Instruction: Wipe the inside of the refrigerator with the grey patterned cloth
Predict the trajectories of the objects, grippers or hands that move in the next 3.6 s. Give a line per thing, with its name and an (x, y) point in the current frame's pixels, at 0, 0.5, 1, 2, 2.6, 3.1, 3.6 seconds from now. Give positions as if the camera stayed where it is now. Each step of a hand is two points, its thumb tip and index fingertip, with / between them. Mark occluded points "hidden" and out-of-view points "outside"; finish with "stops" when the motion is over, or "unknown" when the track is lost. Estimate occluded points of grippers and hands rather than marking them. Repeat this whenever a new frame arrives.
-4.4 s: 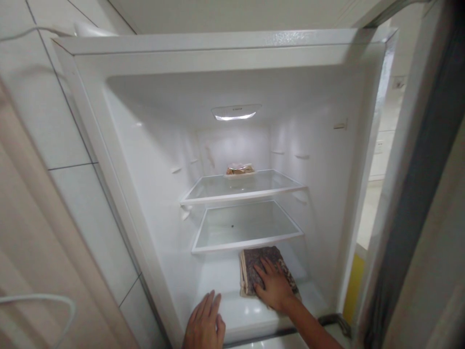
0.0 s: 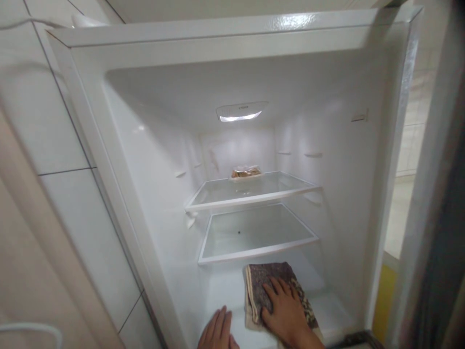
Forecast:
grey patterned cloth: (278, 298) (262, 248) (271, 266) (298, 279) (283, 248) (281, 264) (274, 313)
right hand: (266, 310)/(264, 287) (253, 255)/(255, 248) (258, 274)/(258, 258) (285, 281)/(285, 264) (274, 254)/(275, 245) (270, 270)/(270, 258) (263, 345)/(254, 310)

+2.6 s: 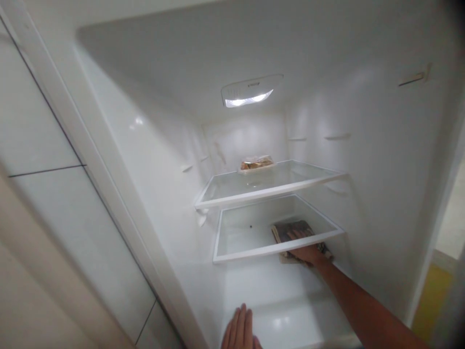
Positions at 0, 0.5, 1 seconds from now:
grey patterned cloth: (299, 241) (299, 258) (297, 312)
right hand: (290, 248)/(290, 238) (288, 265)/(286, 252) (289, 347)/(275, 308)

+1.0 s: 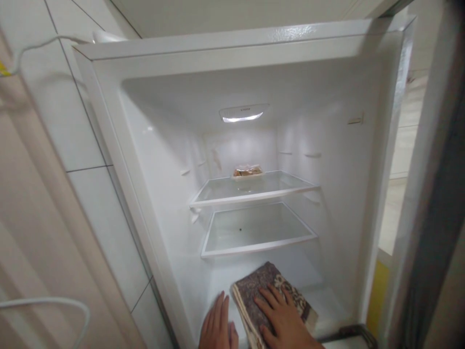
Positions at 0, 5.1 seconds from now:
grey patterned cloth: (272, 304) (209, 257)
left hand: (226, 322)/(228, 299) (215, 277)/(222, 262)
right hand: (261, 332)/(253, 301) (296, 290)/(290, 277)

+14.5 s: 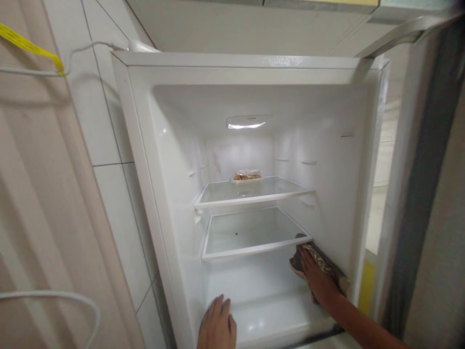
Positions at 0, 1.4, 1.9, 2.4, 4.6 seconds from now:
grey patterned cloth: (318, 267) hidden hidden (322, 270) (281, 259)

